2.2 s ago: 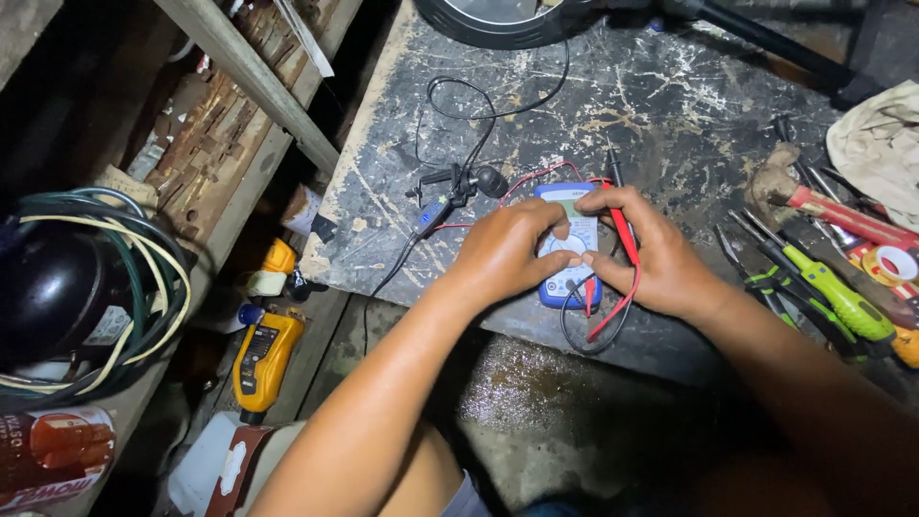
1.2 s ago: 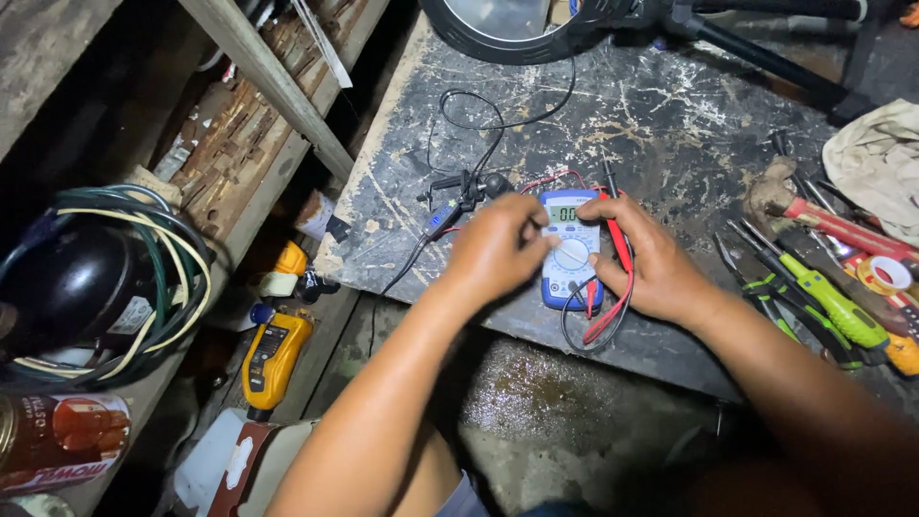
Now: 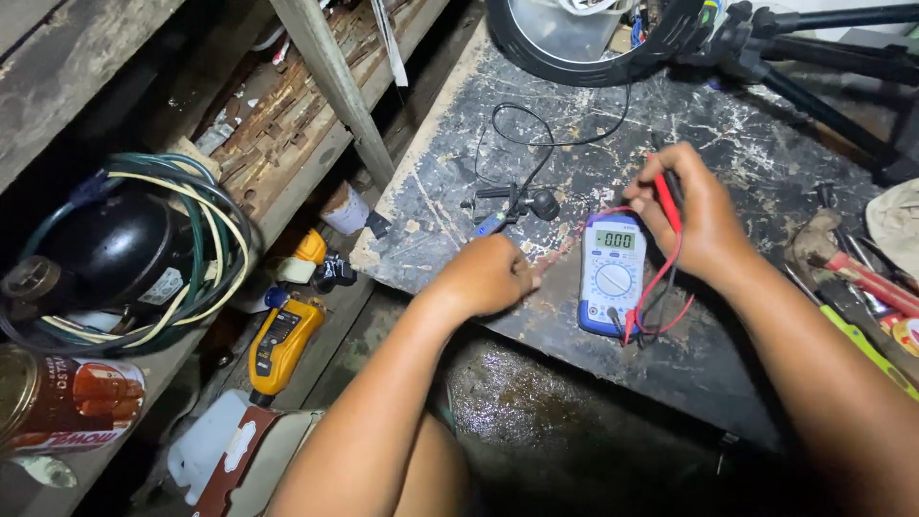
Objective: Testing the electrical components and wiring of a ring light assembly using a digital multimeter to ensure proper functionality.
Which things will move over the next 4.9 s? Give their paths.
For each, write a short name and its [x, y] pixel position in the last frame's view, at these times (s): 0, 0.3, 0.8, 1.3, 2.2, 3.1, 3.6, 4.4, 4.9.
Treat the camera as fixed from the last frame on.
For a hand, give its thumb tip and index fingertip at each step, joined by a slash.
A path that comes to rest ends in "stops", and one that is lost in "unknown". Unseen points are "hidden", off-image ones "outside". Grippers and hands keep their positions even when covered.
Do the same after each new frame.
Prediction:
red test probe: [666, 201] [693, 236] [755, 289] [762, 282] [641, 279] [644, 287] [641, 288] stops
black test probe: [673, 187] [708, 217] [782, 287] [787, 294] [639, 287] [637, 285] [631, 290] stops
inline cable remote with blue light: [491, 224] [491, 224] [491, 224] [491, 224] [491, 224] [513, 229] [521, 233] [523, 250] [514, 245]
thin red and black wires: [563, 247] [637, 259] [627, 211] [622, 232] [614, 243] stops
left hand: [526, 285]/[521, 289] [552, 283]/[555, 291] [579, 309]/[582, 286] [623, 301]/[622, 289] [607, 295]/[611, 281] [501, 242]/[504, 238] [508, 247]/[512, 245] [513, 263]/[517, 247] [501, 256]/[506, 242]
right hand: [635, 202]/[641, 177] [666, 227]/[675, 205] [748, 290]/[727, 255] [754, 299]/[739, 288] [622, 294]/[619, 285] [623, 294]/[621, 290] [618, 299]/[615, 295] stops

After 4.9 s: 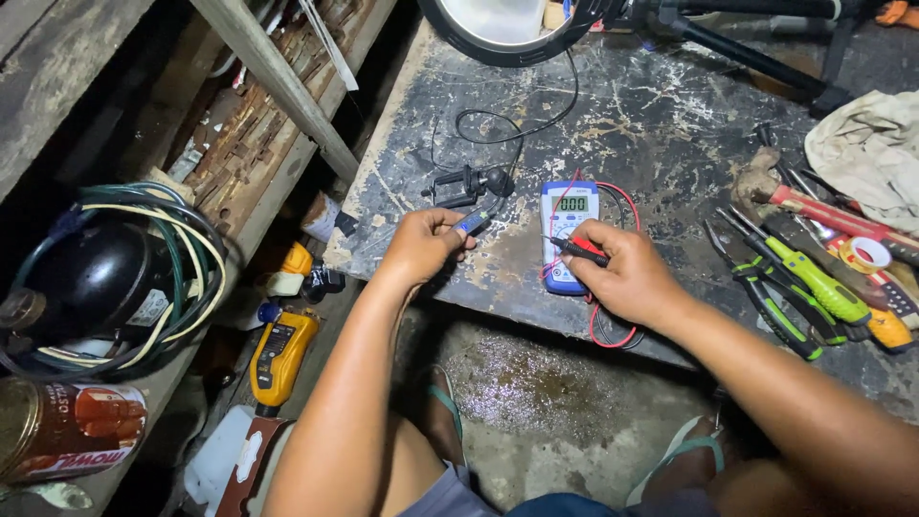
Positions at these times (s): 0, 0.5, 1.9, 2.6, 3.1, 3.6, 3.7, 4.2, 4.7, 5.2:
red test probe: [587, 247] [588, 246] hidden [559, 137] [578, 142] [557, 159] [546, 163] [554, 155] [591, 142] [576, 111]
black test probe: [579, 251] [581, 246] hidden [551, 153] [571, 160] [548, 164] [538, 170] [539, 167] [575, 149] [576, 128]
inline cable remote with blue light: [472, 224] [460, 231] hidden [463, 247] stops
ring light on tripod: [505, 14] [505, 14] [518, 2] [493, 96] [489, 107] stops
thin red and black wires: [557, 208] [557, 208] [528, 205] [525, 208] [520, 214] [528, 202] [530, 204] [540, 211] [550, 218] [548, 207]
left hand: [461, 235]/[466, 223] [443, 233]/[445, 220] [493, 211]/[500, 210] [512, 235]/[518, 234] [491, 227]/[497, 225] [493, 212]/[498, 202] [492, 204]/[491, 190] [501, 201]/[477, 168] [514, 192]/[508, 158] [549, 220]/[554, 179]
right hand: [577, 261]/[569, 255] [573, 258]/[565, 251] outside [565, 151]/[547, 123] [578, 156]/[562, 130] [536, 171]/[554, 179] [522, 180]/[553, 190] [544, 179]/[555, 180] [568, 160]/[584, 154] [554, 133]/[556, 108]

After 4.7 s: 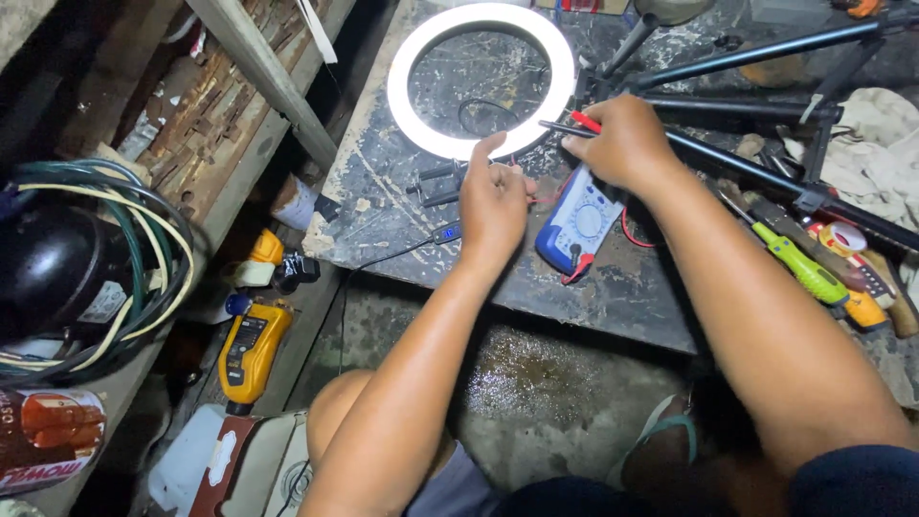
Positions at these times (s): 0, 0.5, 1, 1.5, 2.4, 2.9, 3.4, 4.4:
blue digital multimeter: [580, 220] [581, 217] [582, 216] [593, 221] [623, 234] stops
red test probe: [586, 122] [571, 89] [593, 75] outside [622, 211] [602, 211] [613, 194] [634, 200]
black test probe: [570, 129] [573, 106] [576, 78] outside [626, 195] [606, 192] [619, 183] hidden
thin red and black wires: [546, 200] [545, 188] [545, 176] [618, 149] hidden hidden hidden hidden
left hand: [512, 172]/[505, 136] [546, 202]/[552, 159] [572, 210]/[591, 181] [573, 214]/[591, 181] [642, 222]/[623, 204] [616, 231]/[604, 225] [619, 204]/[601, 192] [667, 200]/[672, 190]
right hand: [563, 140]/[578, 135] [549, 112]/[551, 86] [554, 90]/[559, 72] outside [604, 239]/[603, 162] [601, 260]/[596, 165] [623, 218]/[610, 165] [613, 212]/[603, 188]

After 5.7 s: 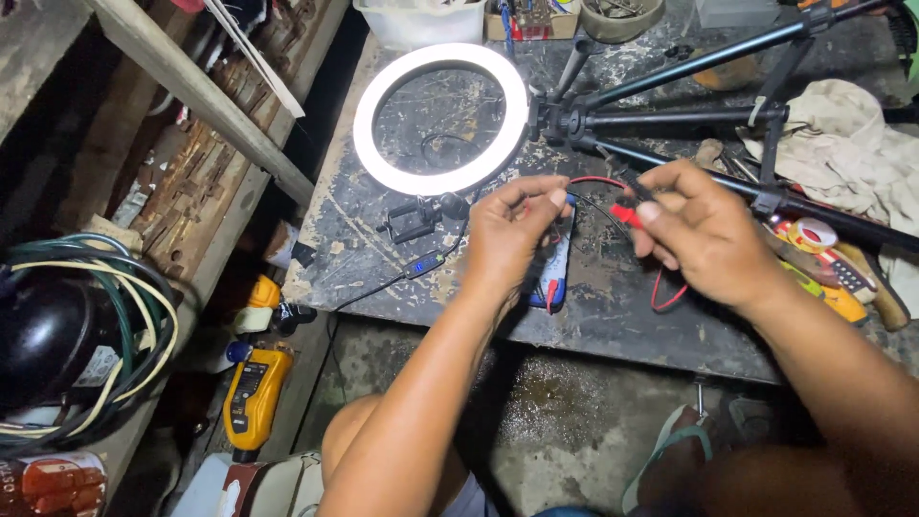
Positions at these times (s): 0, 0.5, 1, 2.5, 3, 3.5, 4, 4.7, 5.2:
red test probe: [626, 217] [632, 212] [643, 201] [592, 225] [579, 232] [579, 234] [583, 265] [588, 315] [610, 307]
black test probe: [645, 194] [614, 186] [620, 179] [589, 202] [568, 215] [568, 215] [583, 222] [600, 260] [636, 241]
thin red and black wires: [586, 203] [584, 201] [582, 205] hidden hidden hidden hidden [551, 208] [578, 212]
left hand: [562, 198]/[564, 184] [589, 214]/[584, 200] [589, 212]/[575, 198] [565, 213]/[561, 208] [555, 222]/[557, 224] [556, 221]/[555, 223] [549, 236]/[542, 235] [562, 282]/[554, 278] [586, 271]/[578, 274]
right hand: [642, 211]/[642, 193] [597, 225]/[609, 177] [607, 199]/[611, 196] [590, 223]/[596, 205] [584, 238]/[584, 218] [583, 241]/[582, 221] [596, 228]/[585, 225] [579, 257]/[580, 246] [612, 239]/[617, 248]

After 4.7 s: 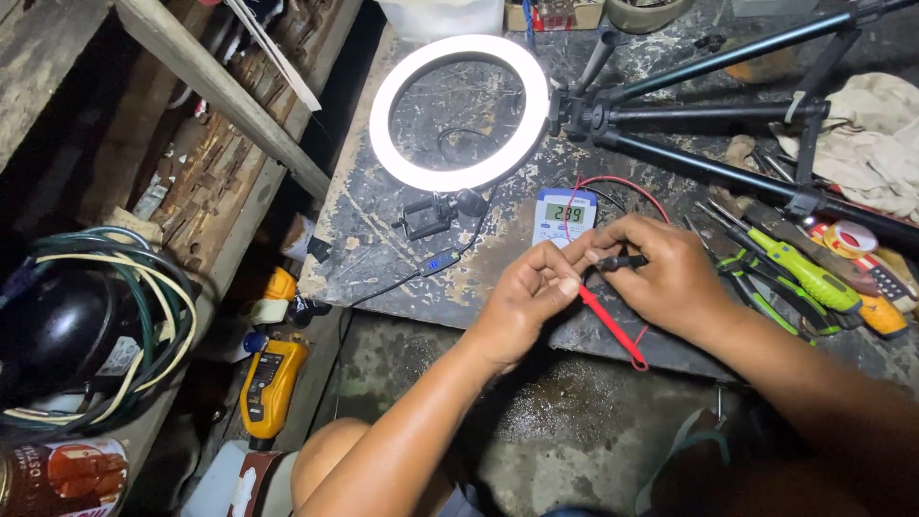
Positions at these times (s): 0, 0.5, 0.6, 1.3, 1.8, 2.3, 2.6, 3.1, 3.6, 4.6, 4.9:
red test probe: [607, 320] [630, 313] [640, 309] [653, 307] [670, 310] stops
black test probe: [620, 263] [659, 244] [662, 242] [716, 242] [733, 276] [687, 276] [686, 273] [680, 269] [679, 269] [703, 260] [687, 278]
thin red and black wires: [572, 208] [599, 212] [603, 213] [596, 221] stops
left hand: [581, 285]/[572, 281] [606, 274]/[598, 277] [619, 271]/[611, 274] [636, 289]/[641, 296] [664, 286]/[660, 293] [654, 282]/[652, 284] stops
right hand: [598, 259]/[600, 248] [634, 241]/[639, 250] [644, 243]/[647, 246] [691, 248]/[681, 230] [715, 277]/[719, 261] [683, 285]/[672, 256] [681, 280]/[665, 257] [683, 273]/[661, 253] [680, 271]/[658, 252] [705, 258]/[694, 231] [694, 274]/[688, 264]

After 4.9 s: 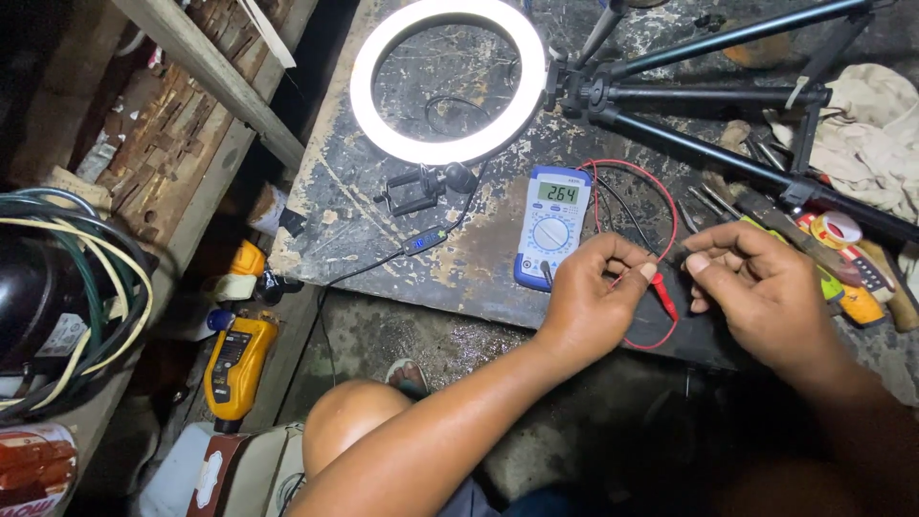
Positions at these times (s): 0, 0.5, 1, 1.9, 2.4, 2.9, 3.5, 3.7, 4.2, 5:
red test probe: [663, 294] [658, 276] [690, 250] [702, 242] [704, 243] [722, 240] [717, 242] [719, 240] [745, 219] [713, 248]
black test probe: [684, 266] [656, 294] [678, 282] [692, 302] [697, 308] [702, 317] [703, 314] [705, 316] [699, 305] [701, 301]
left hand: [649, 267]/[647, 270] [651, 264]/[644, 262] [650, 261]/[649, 254] [671, 274]/[669, 275] [677, 282]/[673, 281] [679, 288]/[676, 288] [682, 288]/[681, 291] [682, 289]/[682, 291] [670, 278]/[666, 278] [664, 273]/[664, 272]
right hand: [691, 261]/[684, 251] [661, 306]/[653, 303] [672, 275]/[672, 268] [681, 268]/[680, 257] [684, 266]/[684, 261] [698, 259]/[700, 261] [690, 259]/[695, 261] [697, 261]/[700, 260] [736, 240]/[721, 235] [714, 258]/[702, 246]

